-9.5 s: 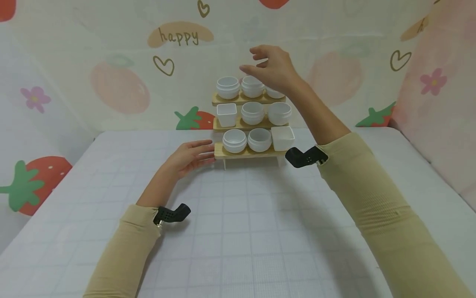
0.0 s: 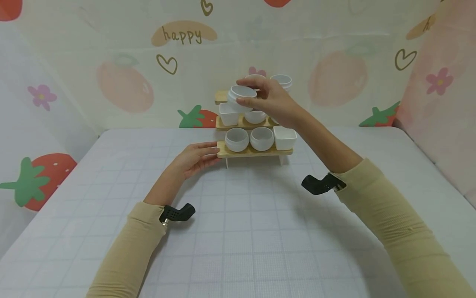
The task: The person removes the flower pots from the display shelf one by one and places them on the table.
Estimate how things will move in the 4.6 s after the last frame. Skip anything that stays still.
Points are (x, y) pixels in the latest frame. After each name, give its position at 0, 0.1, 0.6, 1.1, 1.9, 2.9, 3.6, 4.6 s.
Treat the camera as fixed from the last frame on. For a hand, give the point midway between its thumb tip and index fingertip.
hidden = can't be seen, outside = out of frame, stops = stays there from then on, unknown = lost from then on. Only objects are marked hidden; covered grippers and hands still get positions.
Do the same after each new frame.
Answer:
round white ceramic flower pot: (242, 99) (243, 99) (247, 106) (249, 113) (252, 123) (250, 140) (247, 149) (240, 161)
right hand: (235, 97) (236, 98) (240, 105) (242, 111) (245, 121) (243, 138) (242, 146) (234, 157)

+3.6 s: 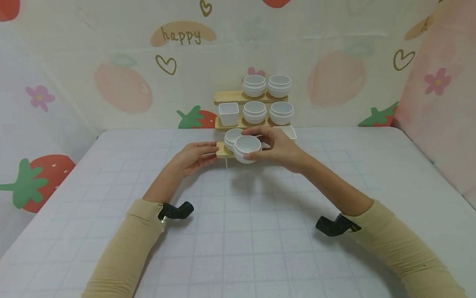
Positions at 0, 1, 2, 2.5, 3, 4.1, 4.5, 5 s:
round white ceramic flower pot: (247, 149) (240, 161) (235, 172) (233, 176) stops
right hand: (241, 146) (234, 158) (230, 169) (230, 172) (229, 173) (231, 175) (235, 174) (240, 171)

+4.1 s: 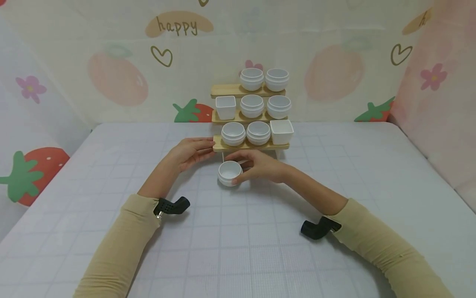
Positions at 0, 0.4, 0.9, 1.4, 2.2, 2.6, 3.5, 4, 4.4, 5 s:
right hand: (227, 169) (232, 169) (237, 166) (241, 165) (247, 157) (252, 149) (255, 133) (257, 120) (257, 109) (259, 93)

